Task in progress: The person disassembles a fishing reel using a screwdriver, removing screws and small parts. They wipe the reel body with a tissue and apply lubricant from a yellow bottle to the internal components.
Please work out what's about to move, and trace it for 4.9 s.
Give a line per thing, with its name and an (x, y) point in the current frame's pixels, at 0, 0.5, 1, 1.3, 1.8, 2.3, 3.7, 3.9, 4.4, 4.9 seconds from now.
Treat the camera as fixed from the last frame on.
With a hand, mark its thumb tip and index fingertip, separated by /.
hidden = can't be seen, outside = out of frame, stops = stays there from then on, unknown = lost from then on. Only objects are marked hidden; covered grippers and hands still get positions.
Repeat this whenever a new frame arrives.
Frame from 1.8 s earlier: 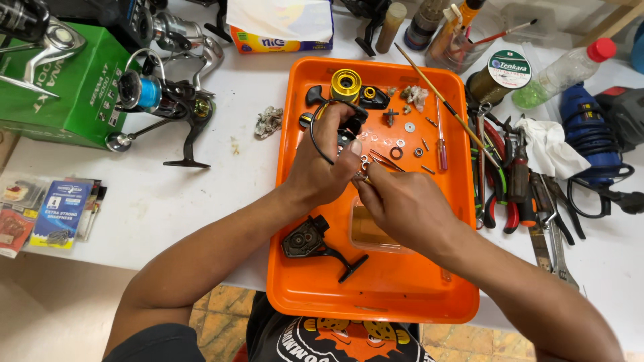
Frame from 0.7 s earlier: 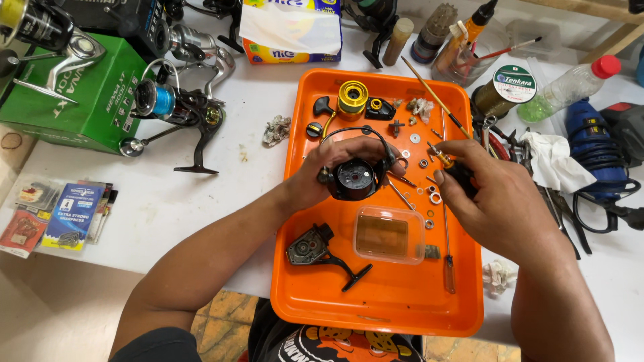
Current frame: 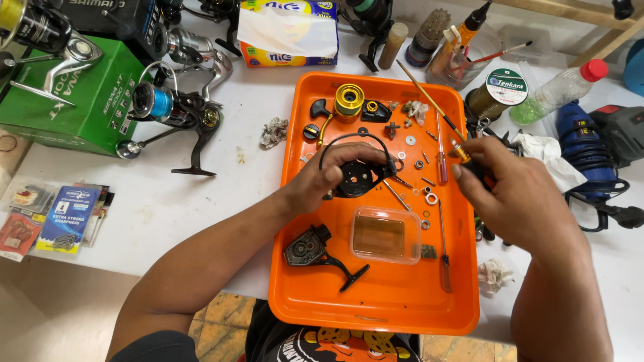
black reel rotor with bail wire: (355, 173) (339, 158) (333, 148) (332, 146) (338, 155) (346, 169) (352, 178) (351, 177) (349, 177) (347, 167)
black and orange screwdriver: (471, 164) (464, 159) (441, 188) (398, 275) (370, 289) (384, 290) stops
left hand: (333, 170)/(384, 163) (305, 130)/(368, 142) (294, 109)/(359, 131) (295, 105)/(360, 131) (303, 115)/(367, 143) (319, 129)/(379, 163) (322, 158)/(379, 171) (324, 163)/(378, 171) (314, 148)/(379, 178) (304, 131)/(376, 156)
right hand: (459, 173)/(463, 152) (454, 160)/(469, 158) (429, 182)/(433, 181) (394, 291)/(405, 276) (403, 284)/(391, 289) (404, 177)/(412, 162) (389, 195)/(390, 172) (387, 192)/(391, 164) (382, 196)/(381, 145) (408, 169)/(410, 143)

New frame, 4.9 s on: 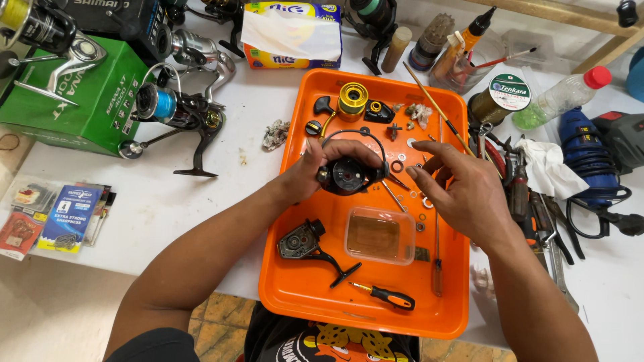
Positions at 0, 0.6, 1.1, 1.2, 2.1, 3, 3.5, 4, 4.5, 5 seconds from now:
black reel rotor with bail wire: (349, 171) (359, 189) (346, 161) (341, 148) (348, 153) (335, 142) (337, 144) (334, 140) (335, 140) (335, 149)
left hand: (307, 135)/(378, 160) (342, 215)/(381, 192) (301, 118)/(375, 149) (288, 105)/(367, 127) (312, 130)/(376, 134) (311, 134)/(362, 117) (309, 135)/(363, 119) (307, 130)/(362, 112) (296, 129)/(367, 112) (297, 128)/(373, 129)
right hand: (411, 173)/(413, 147) (355, 169)/(358, 159) (439, 124)/(430, 122) (472, 128)/(463, 127) (497, 130)/(497, 130) (561, 115)/(478, 115) (561, 114)/(470, 125) (627, 125)/(534, 121) (469, 134)/(471, 126) (452, 176)/(458, 162)

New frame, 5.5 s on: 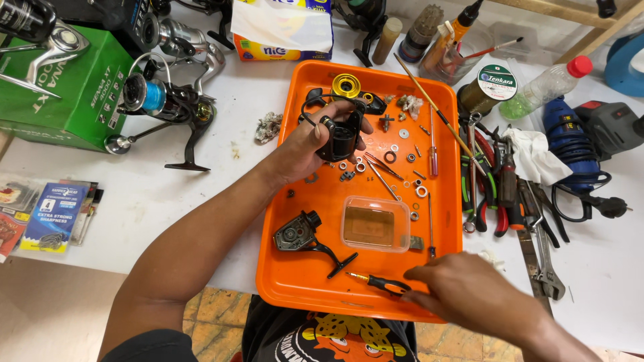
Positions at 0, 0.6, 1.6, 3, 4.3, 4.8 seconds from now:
black reel rotor with bail wire: (338, 135) (340, 138) (344, 141) (341, 147) (344, 151) (345, 153)
black and orange screwdriver: (381, 284) (409, 277) (392, 164) (392, 195) (391, 194) (384, 193)
left hand: (320, 131)/(363, 110) (321, 135)/(369, 110) (327, 146)/(365, 117) (357, 194)/(367, 126) (371, 197)/(363, 135) (369, 196)/(365, 128)
right hand: (406, 297)/(410, 282) (426, 291)/(429, 276) (408, 172)/(397, 159) (382, 197)/(389, 207) (381, 194)/(370, 200) (381, 191)/(376, 210)

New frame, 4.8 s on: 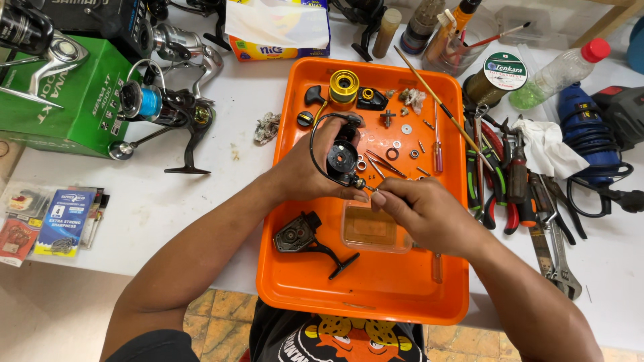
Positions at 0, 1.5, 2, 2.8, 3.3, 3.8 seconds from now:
black reel rotor with bail wire: (340, 154) (340, 158) (337, 153) (340, 151) (325, 151) (326, 159)
black and orange screwdriver: (380, 194) (376, 198) (378, 197) (381, 189) (406, 208) (386, 268)
left hand: (365, 198)/(361, 127) (364, 200)/(362, 142) (363, 194)/(354, 136) (367, 185)/(357, 129) (287, 133)/(368, 129) (292, 134)/(372, 146)
right hand: (377, 192)/(374, 211) (380, 202)/(363, 213) (370, 198)/(363, 191) (376, 196)/(374, 185) (401, 213)/(393, 192) (383, 280)/(395, 261)

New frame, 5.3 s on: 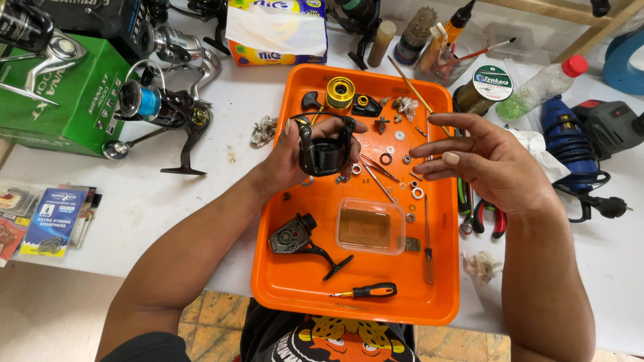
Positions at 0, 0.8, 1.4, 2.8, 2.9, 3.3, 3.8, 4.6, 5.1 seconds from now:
left hand: (289, 123)/(364, 132) (267, 108)/(362, 139) (268, 107)/(363, 137) (269, 108)/(362, 137) (273, 108)/(362, 138) (283, 112)/(363, 138) (290, 125)/(365, 137) (286, 125)/(366, 138) (309, 165)/(366, 132)
right hand: (450, 155)/(434, 122) (502, 103)/(511, 87) (546, 108)/(543, 114) (528, 100)/(532, 90) (504, 111)/(562, 65) (543, 123)/(528, 83) (522, 104)/(525, 95) (599, 116)/(487, 109) (589, 119)/(479, 116)

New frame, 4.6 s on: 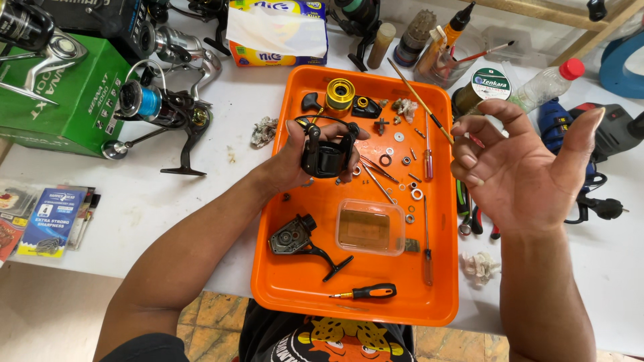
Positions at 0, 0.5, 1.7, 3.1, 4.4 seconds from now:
black reel rotor with bail wire: (326, 153) (332, 158) (345, 167) (353, 178) (354, 167)
left hand: (289, 125)/(367, 139) (311, 165)/(367, 133) (372, 204)/(363, 137) (380, 221)/(368, 157) (383, 196)/(362, 132)
right hand: (598, 118)/(488, 111) (589, 121)/(480, 117) (366, 206)/(368, 192) (379, 213)/(381, 200) (395, 183)/(387, 175)

